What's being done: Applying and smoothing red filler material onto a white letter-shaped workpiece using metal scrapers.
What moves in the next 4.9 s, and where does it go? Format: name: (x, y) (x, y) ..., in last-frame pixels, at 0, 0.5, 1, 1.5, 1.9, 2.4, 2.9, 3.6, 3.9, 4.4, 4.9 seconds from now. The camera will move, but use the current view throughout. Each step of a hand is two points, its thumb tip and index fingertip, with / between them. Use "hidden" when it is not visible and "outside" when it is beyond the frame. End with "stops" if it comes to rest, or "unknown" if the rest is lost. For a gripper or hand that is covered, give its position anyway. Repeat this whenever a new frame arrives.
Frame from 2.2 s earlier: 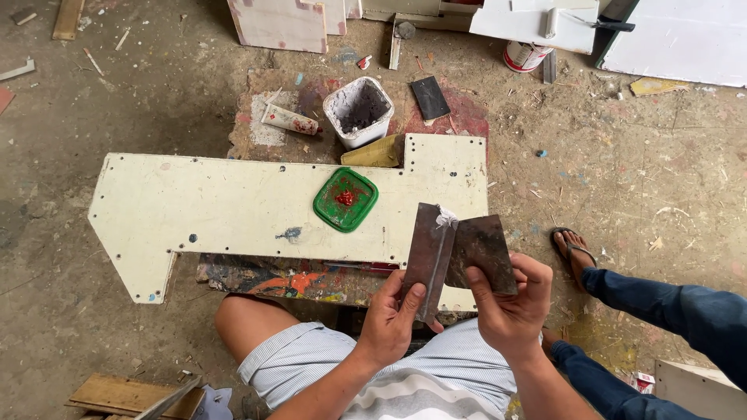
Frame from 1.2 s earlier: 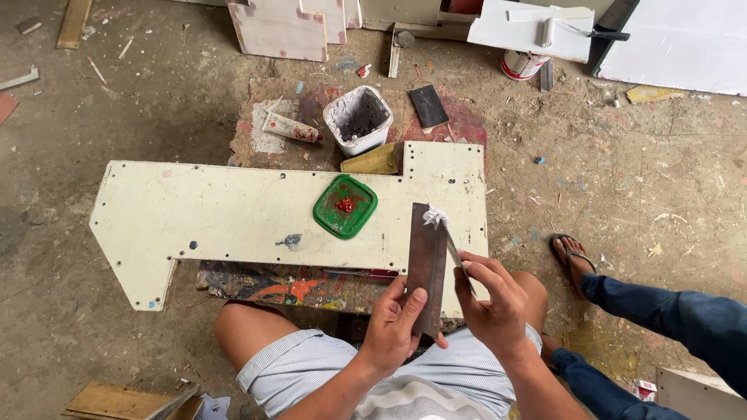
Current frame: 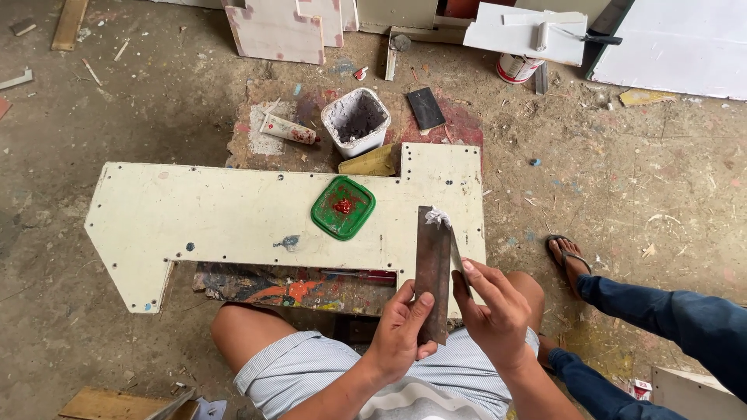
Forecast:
long narrow metal scraper blade: (433, 275) (444, 290) (461, 295) (423, 261) (426, 266) (430, 272) (434, 284) (418, 271) (439, 267) (433, 266) (422, 258)
wide rectangular metal scraper: (458, 259) (509, 248) (481, 248) (492, 271) (477, 264) (482, 265) (500, 250) (497, 254) (486, 263) (464, 280) (468, 270)
left hand: (430, 294)/(440, 290) (437, 312)/(440, 314) (451, 316)/(458, 321) (419, 287)/(425, 284) (414, 294)/(427, 291) (417, 301)/(426, 302) (401, 314)/(398, 314) (411, 294)/(421, 295) (444, 292)/(450, 288) (446, 294)/(452, 289) (425, 283)/(418, 300)
right hand: (458, 277)/(465, 265) (526, 238)/(521, 215) (484, 243)/(467, 241) (516, 255)/(518, 248) (490, 249)/(504, 236) (497, 249)/(511, 237) (525, 238)/(532, 225) (523, 276)/(528, 250) (502, 295)/(511, 265) (473, 293)/(467, 258) (476, 293)/(468, 260)

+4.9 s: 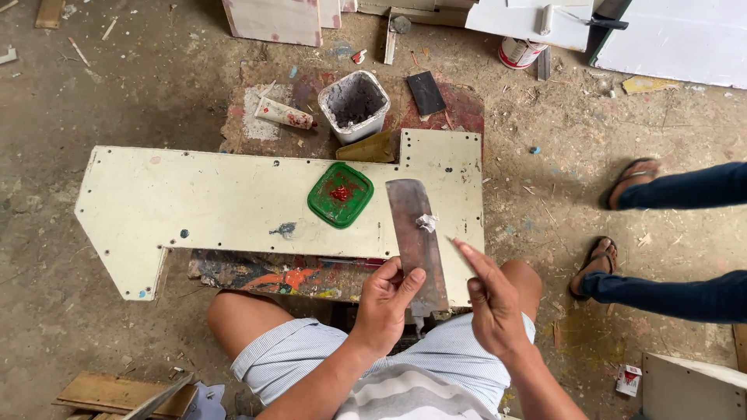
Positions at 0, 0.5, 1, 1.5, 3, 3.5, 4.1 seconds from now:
long narrow metal scraper blade: (418, 246) (424, 261) (418, 272) (414, 276) (423, 317) (415, 288) (410, 250)
wide rectangular metal scraper: (465, 259) (459, 247) (470, 241) (491, 266) (508, 293) (492, 241) (492, 263)
left hand: (421, 272)/(414, 289) (427, 285)/(437, 280) (413, 286)/(425, 277) (394, 293)/(386, 303) (398, 318)/(391, 326) (401, 296)/(405, 321) (404, 267)/(411, 256)
right hand: (472, 282)/(465, 249) (456, 271)/(450, 245) (475, 273)/(451, 255) (516, 264)/(512, 257) (495, 273)/(486, 246) (506, 222)/(527, 205) (504, 244)/(508, 224)

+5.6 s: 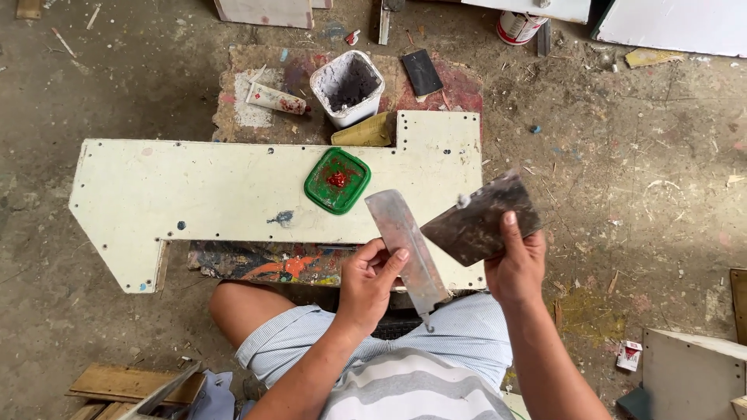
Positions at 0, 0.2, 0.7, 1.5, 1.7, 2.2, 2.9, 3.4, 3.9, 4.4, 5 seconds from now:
long narrow metal scraper blade: (407, 252) (417, 250) (410, 247) (401, 239) (404, 239) (400, 245) (410, 257) (406, 259) (394, 243) (411, 244) (455, 284)
wide rectangular metal scraper: (483, 220) (472, 231) (461, 262) (457, 242) (458, 242) (458, 240) (455, 233) (457, 231) (477, 241) (467, 258) (523, 257)
left hand: (402, 255)/(404, 247) (416, 255)/(413, 249) (408, 247)/(407, 242) (401, 242)/(407, 238) (402, 244)/(408, 235) (398, 245)/(405, 244) (403, 246)/(409, 241) (395, 251)/(402, 245) (386, 242)/(393, 237) (407, 253)/(405, 243) (447, 278)/(444, 279)
right hand: (513, 211)/(506, 209) (474, 217)/(462, 226) (466, 268)/(447, 256) (462, 268)/(427, 239) (463, 263)/(431, 234) (471, 274)/(422, 244) (475, 265)/(425, 250) (474, 260)/(423, 249) (484, 252)/(461, 227) (475, 258)/(457, 223) (535, 219)/(511, 239)

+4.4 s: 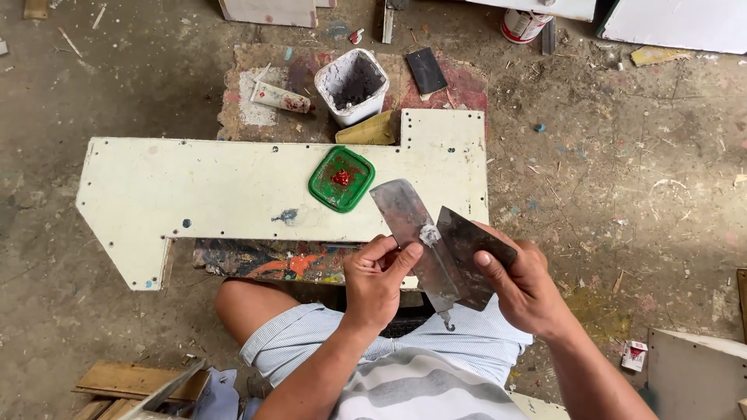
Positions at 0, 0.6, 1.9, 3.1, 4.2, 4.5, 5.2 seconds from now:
long narrow metal scraper blade: (416, 243) (460, 283) (399, 217) (391, 213) (321, 239) (317, 260) (334, 216)
wide rectangular metal scraper: (473, 257) (528, 256) (444, 259) (451, 259) (392, 95) (390, 111) (414, 185)
left hand: (412, 251)/(409, 242) (452, 277)/(449, 278) (398, 239)/(402, 221) (376, 203)/(377, 203) (315, 232)/(317, 235) (310, 258)/(314, 256) (331, 219)/(332, 222)
right hand: (481, 256)/(462, 221) (540, 218)/(516, 238) (454, 233)/(453, 222) (442, 237)/(425, 249) (377, 71)/(389, 69) (380, 89)/(393, 99) (400, 169)/(404, 174)

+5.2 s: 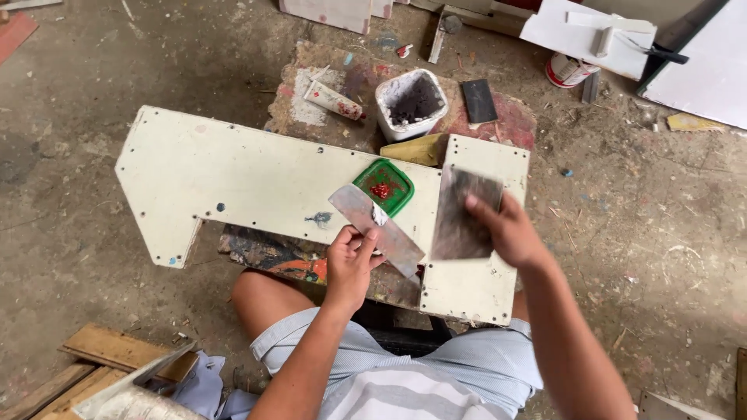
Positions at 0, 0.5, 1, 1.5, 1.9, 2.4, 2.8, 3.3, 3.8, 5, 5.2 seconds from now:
long narrow metal scraper blade: (377, 230) (429, 234) (436, 268) (431, 254) (413, 236) (425, 240) (426, 242) (442, 259) (446, 265) (415, 250) (419, 253)
wide rectangular metal scraper: (467, 215) (470, 262) (477, 255) (476, 247) (483, 256) (472, 247) (480, 248) (498, 244) (506, 248) (487, 305) (477, 323)
left hand: (374, 232)/(373, 235) (437, 253)/(431, 238) (437, 273)/(438, 261) (426, 253)/(424, 249) (412, 240)/(409, 235) (424, 245)/(421, 236) (425, 246)/(422, 236) (435, 250)/(436, 244) (435, 256)/(439, 252) (408, 251)/(407, 245) (409, 251)/(408, 245)
right hand: (456, 198)/(457, 202) (469, 247)/(475, 244) (480, 239)/(487, 242) (486, 247)/(474, 257) (485, 262)/(473, 234) (478, 266)/(454, 234) (482, 271)/(453, 243) (498, 279)/(469, 257) (507, 281)/(478, 263) (481, 296)/(481, 308) (474, 302)/(458, 310)

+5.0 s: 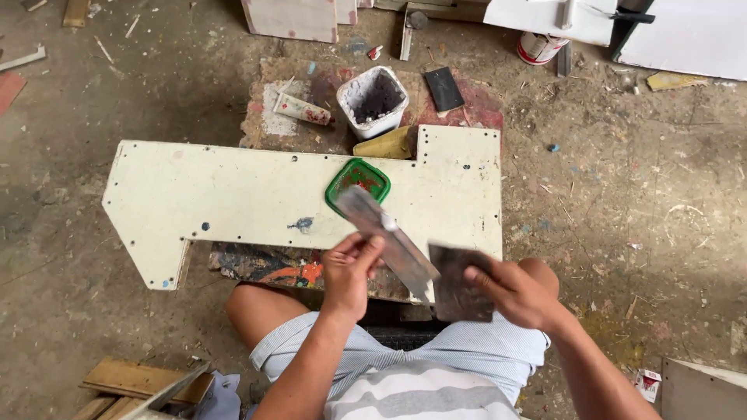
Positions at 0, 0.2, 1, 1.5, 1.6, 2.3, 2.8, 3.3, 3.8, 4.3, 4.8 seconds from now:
long narrow metal scraper blade: (388, 238) (393, 241) (311, 214) (328, 215) (329, 215) (336, 217) (333, 217) (332, 216) (398, 221) (396, 230) (330, 208)
wide rectangular metal scraper: (463, 282) (453, 301) (461, 254) (410, 173) (401, 165) (390, 153) (392, 154) (403, 161) (434, 197) (451, 200) (445, 191)
left hand: (380, 240)/(379, 235) (382, 240)/(381, 235) (303, 212)/(302, 216) (325, 213)/(324, 218) (326, 213)/(326, 217) (331, 216)/(332, 217) (331, 214)/(331, 217) (329, 212)/(329, 215) (392, 216)/(393, 219) (387, 226)/(392, 228) (324, 207)/(326, 207)
right hand: (456, 274)/(460, 287) (447, 280)/(435, 291) (455, 238)/(456, 237) (399, 189)/(381, 184) (391, 182)/(372, 178) (386, 181)/(365, 179) (388, 182)/(367, 183) (396, 180)/(380, 179) (437, 213)/(421, 199) (448, 222)/(421, 220) (436, 206)/(411, 197)

